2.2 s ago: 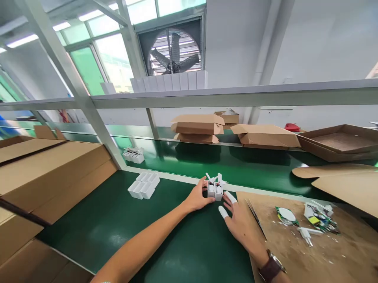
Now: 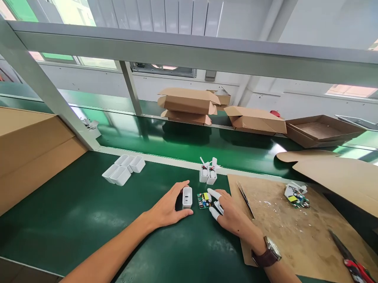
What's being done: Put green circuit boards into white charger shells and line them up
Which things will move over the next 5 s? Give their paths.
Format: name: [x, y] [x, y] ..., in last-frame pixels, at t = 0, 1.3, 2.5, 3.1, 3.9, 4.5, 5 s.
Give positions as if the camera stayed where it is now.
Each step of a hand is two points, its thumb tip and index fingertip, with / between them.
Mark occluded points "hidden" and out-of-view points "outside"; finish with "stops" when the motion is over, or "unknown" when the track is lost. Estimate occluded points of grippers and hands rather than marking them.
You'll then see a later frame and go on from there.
white charger shell: [187, 197] [189, 202] [192, 205] [201, 200] [199, 201] stops
left hand: [189, 210]/[189, 182] [190, 205]/[197, 185] [192, 211]/[200, 191] [196, 212]/[192, 181] [190, 199]/[185, 200] [197, 211]/[190, 183] [200, 222]/[193, 185]
right hand: [215, 206]/[206, 191] [211, 213]/[209, 198] [206, 217]/[203, 199] [208, 209]/[197, 201] [203, 208]/[193, 199] [206, 210]/[196, 204] [204, 204]/[201, 194]

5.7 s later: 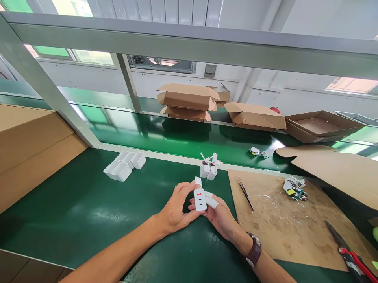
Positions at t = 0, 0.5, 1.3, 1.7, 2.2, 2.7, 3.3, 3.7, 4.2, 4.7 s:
white charger shell: [200, 200] [191, 177] [198, 168] stops
green circuit board with plug cap: [199, 195] [191, 175] [198, 165] stops
white charger shell: hidden hidden [137, 161] [183, 186] [185, 190] [187, 188] [188, 190] [190, 190] [194, 194] [192, 193]
green circuit board with plug cap: [255, 152] [255, 152] [255, 152] [255, 152] [228, 144] [222, 174] [215, 201] [220, 197] [225, 182] [223, 185]
left hand: [200, 208]/[196, 182] [190, 183]/[188, 167] [142, 159]/[142, 162] [186, 187]/[181, 191] [191, 202]/[191, 189] [187, 196]/[191, 181] [189, 200]/[191, 175] [186, 197]/[188, 170] [193, 207]/[191, 177] [194, 199]/[198, 181]
right hand: [204, 195]/[196, 194] [219, 186]/[220, 173] [214, 192]/[221, 172] [235, 177]/[232, 166] [220, 146]/[223, 141] [231, 168]/[224, 169] [212, 202]/[203, 183] [215, 202]/[207, 185] [217, 197]/[220, 181] [214, 206]/[214, 188]

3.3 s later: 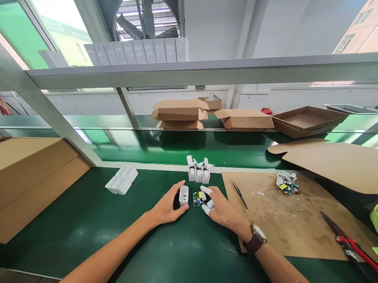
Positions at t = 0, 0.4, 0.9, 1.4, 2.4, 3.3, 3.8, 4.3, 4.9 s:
white charger shell: [184, 196] [185, 195] [189, 198] [186, 196] [188, 198] [190, 201] [193, 200] stops
green circuit board with plug cap: [200, 199] [203, 194] [201, 179] [195, 182] [197, 186] [196, 190] [189, 194] stops
left hand: [185, 206]/[185, 181] [181, 203]/[181, 176] [189, 212]/[185, 183] [189, 204]/[191, 185] [189, 204]/[193, 187] [191, 207]/[195, 189] [190, 204]/[194, 188] [192, 210]/[184, 179] [189, 205]/[187, 185]
right hand: [207, 205]/[197, 188] [210, 205]/[200, 189] [209, 199]/[209, 182] [206, 207]/[202, 189] [208, 209]/[199, 188] [203, 210]/[196, 190] [203, 207]/[191, 198] [204, 208]/[192, 201] [201, 207]/[192, 197]

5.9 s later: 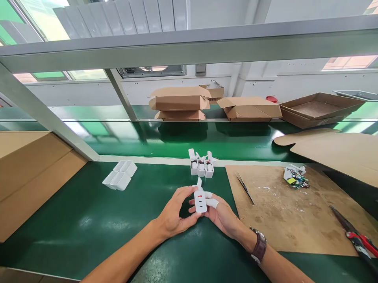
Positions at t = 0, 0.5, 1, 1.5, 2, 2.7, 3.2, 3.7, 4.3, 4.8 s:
white charger shell: [200, 201] [194, 198] [182, 169] [187, 168] stops
green circuit board with plug cap: [200, 197] [197, 192] [182, 166] [187, 165] stops
white charger shell: hidden hidden hidden hidden [137, 186] [173, 179] [188, 193] stops
green circuit board with plug cap: hidden hidden hidden hidden hidden hidden [294, 176] [292, 169] [207, 220] [207, 220]
left hand: [197, 213]/[194, 188] [196, 208]/[193, 185] [184, 172]/[176, 158] [147, 172]/[142, 160] [137, 186]/[132, 182] [176, 179]/[169, 183] [193, 202]/[191, 189] stops
right hand: [202, 199]/[195, 194] [198, 200]/[194, 193] [200, 213]/[191, 205] [202, 216]/[191, 211] [198, 216]/[188, 210] [196, 219]/[192, 209] [295, 183]/[289, 176] [287, 172]/[282, 160] [234, 208]/[225, 195] [237, 201]/[225, 189]

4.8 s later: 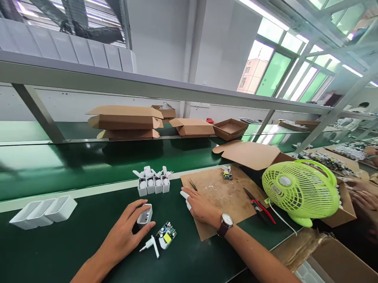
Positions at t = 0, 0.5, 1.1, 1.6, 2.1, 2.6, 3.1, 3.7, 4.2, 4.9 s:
green circuit board with plug cap: [166, 235] [166, 233] [162, 225] [161, 212] [150, 210] stops
left hand: [150, 221]/[150, 206] [149, 219]/[150, 205] [147, 218]/[146, 200] [146, 223]/[143, 198] [146, 217]/[144, 196] stops
right hand: [191, 206]/[181, 199] [169, 237]/[163, 214] [166, 234]/[158, 218] [169, 213]/[159, 197] [168, 214]/[154, 201] [168, 214]/[154, 199] stops

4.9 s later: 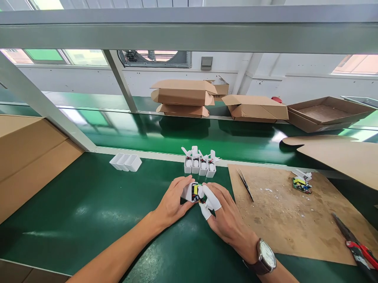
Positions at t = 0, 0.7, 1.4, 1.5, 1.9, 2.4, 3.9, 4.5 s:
white charger shell: [189, 192] [192, 194] [194, 193] [194, 193] [196, 194] [197, 195] [200, 199] [200, 200]
left hand: [194, 197]/[193, 177] [192, 202]/[194, 179] [193, 198]/[186, 173] [194, 198]/[187, 174] [194, 198]/[192, 178] [189, 192]/[190, 184] [196, 208]/[193, 182] [196, 208]/[193, 183]
right hand: [210, 202]/[204, 184] [202, 206]/[200, 188] [204, 200]/[193, 190] [202, 202]/[190, 194] [205, 203]/[192, 195] [202, 201]/[191, 191] [203, 194]/[193, 191] [204, 194]/[194, 191]

